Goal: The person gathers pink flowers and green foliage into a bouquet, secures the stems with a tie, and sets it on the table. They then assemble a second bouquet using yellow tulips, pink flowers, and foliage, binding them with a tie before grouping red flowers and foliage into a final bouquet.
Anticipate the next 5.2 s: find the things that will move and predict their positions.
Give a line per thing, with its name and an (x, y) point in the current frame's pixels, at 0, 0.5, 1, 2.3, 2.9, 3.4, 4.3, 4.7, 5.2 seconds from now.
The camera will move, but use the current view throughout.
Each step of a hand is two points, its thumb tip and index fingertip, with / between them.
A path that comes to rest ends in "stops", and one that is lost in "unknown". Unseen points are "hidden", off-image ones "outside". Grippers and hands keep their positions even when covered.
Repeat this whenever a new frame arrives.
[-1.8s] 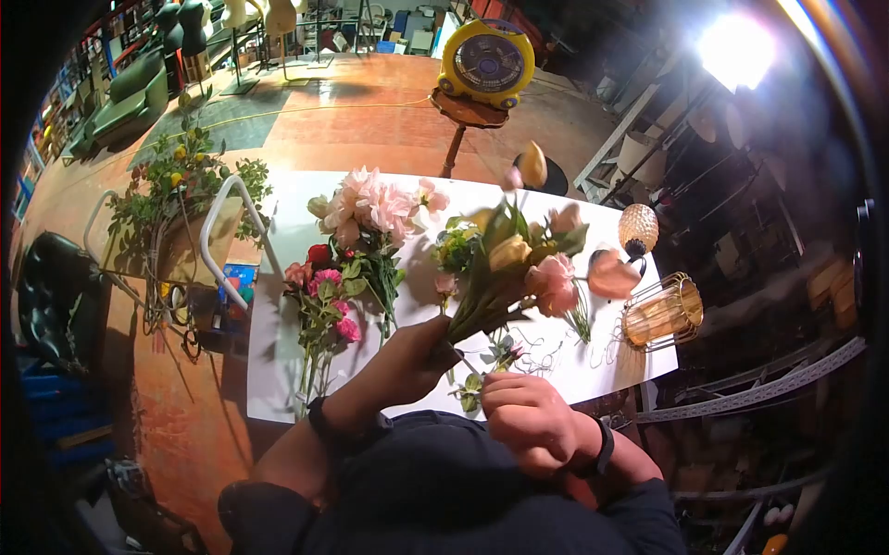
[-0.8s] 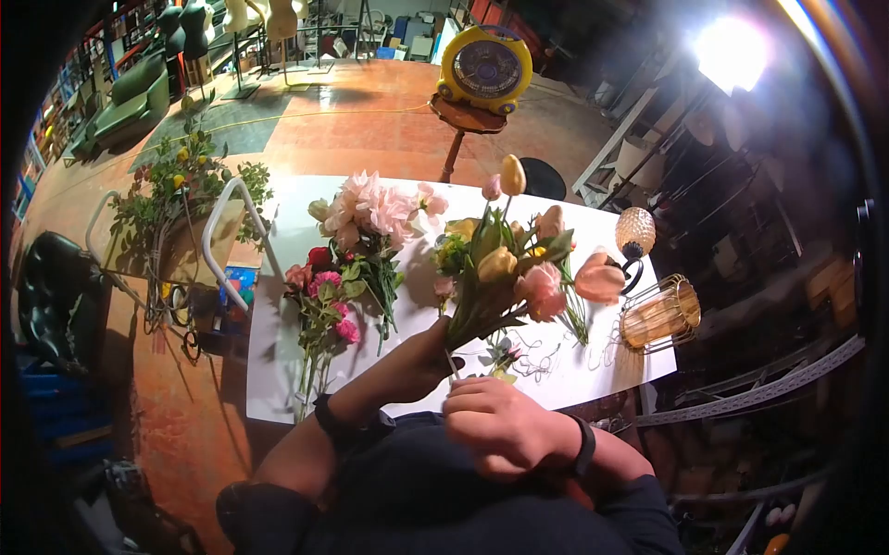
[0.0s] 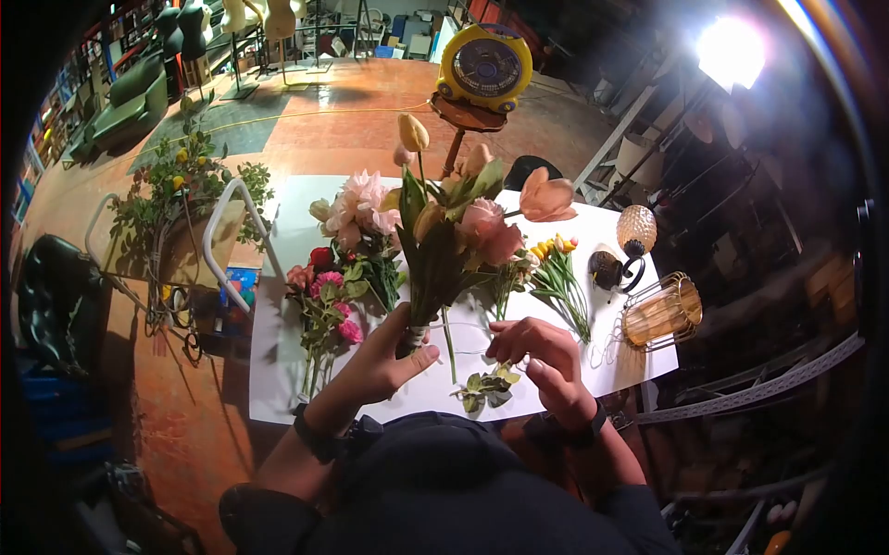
peach tulip and pink rose bouquet: (451, 243) (458, 255) (499, 278) (540, 324) (469, 264) (484, 265) (536, 292) (560, 280) (634, 274)
left hand: (434, 355)/(435, 318) (427, 348)/(427, 323) (450, 364)/(454, 326) (461, 379)/(472, 344) (426, 333)/(429, 319) (431, 348)/(434, 334) (493, 358)/(489, 349) (534, 374)/(547, 326) (467, 385)/(461, 370)
right hand: (525, 367)/(520, 362) (495, 342)/(495, 303) (457, 359)/(451, 350) (508, 341)/(462, 317) (474, 343)/(452, 349) (463, 363)/(463, 354) (512, 367)/(492, 338) (538, 345)/(521, 330) (618, 306)/(610, 294)

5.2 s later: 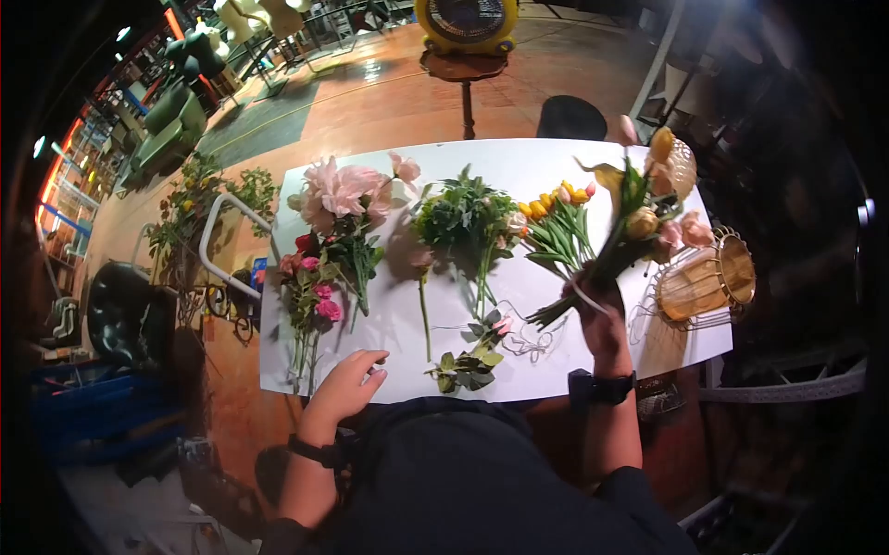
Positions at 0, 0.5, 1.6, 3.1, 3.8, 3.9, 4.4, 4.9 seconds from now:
peach tulip and pink rose bouquet: (625, 236) (533, 225) (370, 162) (396, 199) stops
pale pink peony bouquet: (347, 219) (347, 219) (330, 207) stops
single pale pink rose: (424, 286) (424, 286) (424, 286) (424, 286) (424, 286) (424, 283) (387, 301) (368, 313)
left hand: (383, 373)/(385, 356) (382, 321)/(380, 305) (351, 273)/(343, 258) (350, 316)/(347, 293) (429, 347)/(436, 331) (433, 338)/(436, 323) (374, 355)/(375, 347) (370, 371)/(365, 360)
right hand: (590, 285)/(587, 265) (500, 308)/(496, 290) (364, 219)/(366, 215) (427, 279)/(425, 257) (500, 333)/(501, 319) (505, 336)/(504, 322) (516, 336)/(515, 324) (487, 301)/(490, 271)

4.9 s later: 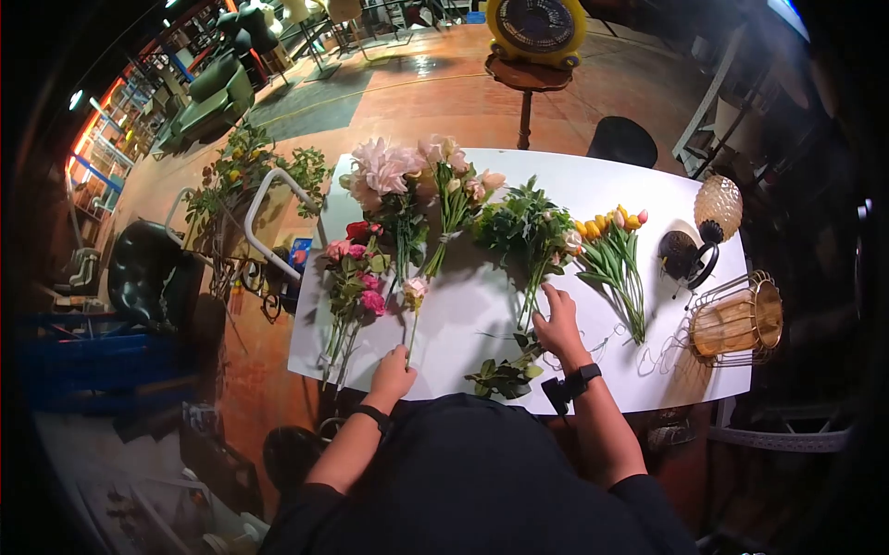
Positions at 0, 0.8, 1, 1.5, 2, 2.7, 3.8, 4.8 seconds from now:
pale pink peony bouquet: (392, 198) (392, 198) (392, 198) (392, 198) (392, 198) (392, 198) (392, 198) (367, 200)
leafy bunch of pink and red flowers: (350, 277) (353, 281) (356, 282) (313, 283) (406, 231) (573, 276) (686, 342) (652, 300)
long-stemmed red rose: (358, 232) (358, 231) (357, 235) (332, 253) (442, 145) (651, 226) hidden hidden
left hand: (409, 368)/(405, 356) (360, 352)/(332, 325) (360, 351)/(340, 332) (330, 353)/(327, 349) (393, 326)/(393, 309) (503, 372)/(517, 350) (463, 302)/(463, 283) (363, 286)/(364, 267)
right hand: (538, 315)/(545, 286) (554, 351)/(561, 330) (548, 354)/(551, 334) (543, 359)/(541, 343) (482, 369)/(477, 341) (511, 351)/(505, 334) (640, 386)/(640, 366) (606, 355)/(603, 336)

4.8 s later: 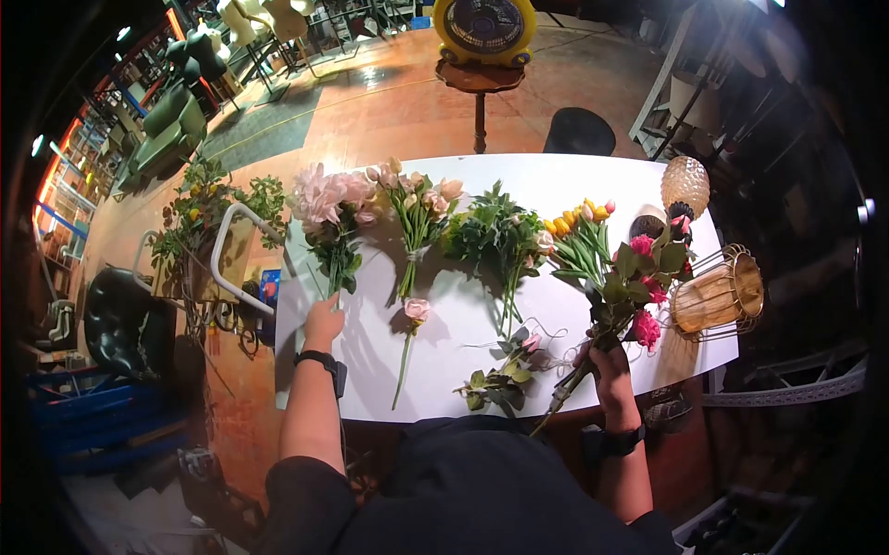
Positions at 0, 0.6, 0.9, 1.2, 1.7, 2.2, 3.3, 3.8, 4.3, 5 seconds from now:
peach tulip and pink rose bouquet: (418, 218) (415, 216) (393, 215) (387, 212) (394, 212) stops
single pale pink rose: (411, 333) (411, 333) (411, 333) (411, 333) (412, 331) (420, 294) hidden hidden hidden (371, 292)
leafy bunch of pink and red flowers: (632, 291) (625, 291) (626, 296) (620, 292) (631, 286) (606, 283) (425, 244) (378, 284) (369, 309) (299, 283)
magenta carnation bunch: hidden hidden hidden hidden hidden hidden (470, 314) (364, 320) (354, 335) (397, 331)
long-stemmed red rose: hidden hidden hidden hidden (685, 219) (673, 209) (472, 110) (493, 166) (521, 325) (532, 220)
left hand: (339, 314)/(336, 295) (414, 295)/(414, 275) (384, 290)/(384, 274) (381, 286)/(384, 273) (412, 361)/(402, 352) (431, 326)/(424, 324) (437, 347)/(432, 306) (363, 371)/(358, 320) (356, 368)/(360, 336) (314, 326)/(317, 304)
right hand: (594, 352)/(589, 334) (584, 353)/(578, 336) (585, 357)/(581, 339) (583, 356)/(576, 338) (594, 349)/(589, 332) (579, 363)/(572, 354) (458, 381)/(452, 359) (350, 365)/(337, 335) (354, 368)/(348, 345) (384, 340)/(374, 323)

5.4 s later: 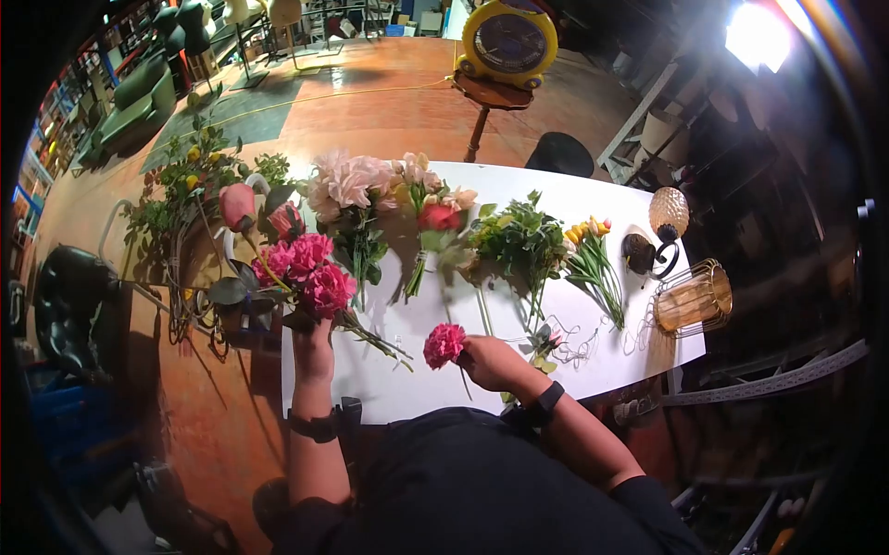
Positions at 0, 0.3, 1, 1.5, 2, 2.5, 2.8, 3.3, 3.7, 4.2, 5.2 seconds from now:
leafy bunch of pink and red flowers: (289, 271) (285, 270) (377, 278) (377, 264) (298, 249) (310, 299) (315, 302) (319, 316) stops
magenta carnation bunch: (446, 347) (441, 361) (461, 350) (488, 297) (522, 278) (481, 291) (487, 290) (509, 299) (488, 280) stops
long-stemmed red rose: (440, 222) (365, 326) stops
left hand: (331, 315)/(330, 291) (334, 318)/(336, 295) (415, 329)/(417, 312) (425, 320)/(434, 304) (320, 289)/(328, 285) (331, 333)/(323, 335) (330, 326)/(312, 322) (442, 320)/(435, 310) (457, 320)/(458, 313) (485, 324)/(483, 311) (483, 343)/(493, 315)
right hand: (458, 358)/(455, 355) (461, 368)/(461, 366) (443, 357)/(434, 324) (468, 322)/(456, 304) (495, 287)/(490, 294) (469, 309)/(462, 301) (476, 302)/(472, 304) (494, 327)/(488, 315) (479, 303)/(474, 294) (480, 319)/(477, 301) (478, 313)/(460, 306)

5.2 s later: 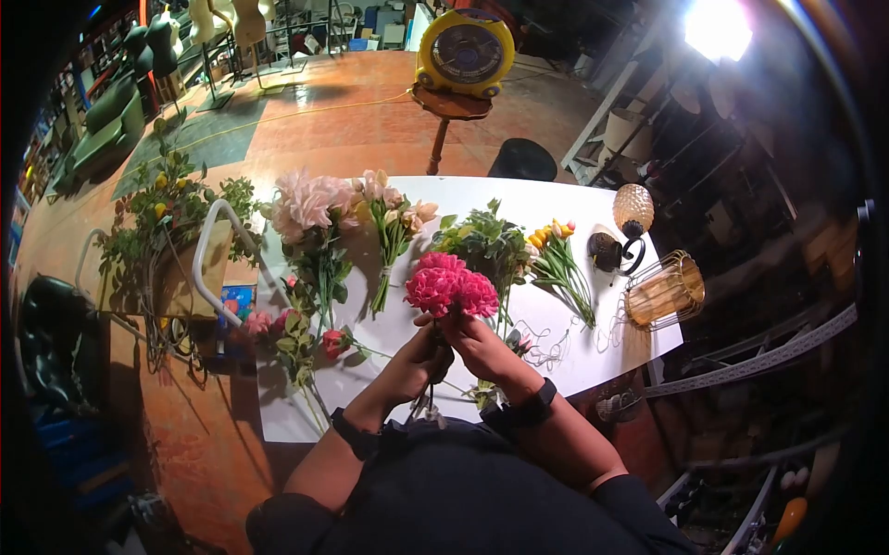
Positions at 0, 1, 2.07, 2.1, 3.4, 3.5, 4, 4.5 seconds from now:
magenta carnation bunch: (450, 291) (551, 281) (472, 296) (471, 299) (480, 312) (496, 300) (488, 301) (457, 334)
long-stemmed red rose: (336, 343) (335, 343) (411, 281) (412, 283) (426, 324) (456, 307) (444, 306) (390, 323)
left hand: (447, 354)/(456, 326) (362, 358)/(358, 345) (432, 334)/(426, 300) (434, 335)/(431, 301) (443, 384)/(451, 344) (421, 377)/(411, 330) (355, 361)/(355, 354) (416, 356)/(415, 336)
right hand: (439, 325)/(421, 320) (531, 296)/(529, 305) (447, 338)/(437, 317) (446, 341)/(435, 320) (452, 359)/(439, 341) (471, 338)/(463, 326) (463, 343)/(456, 326) (439, 377)/(426, 340)

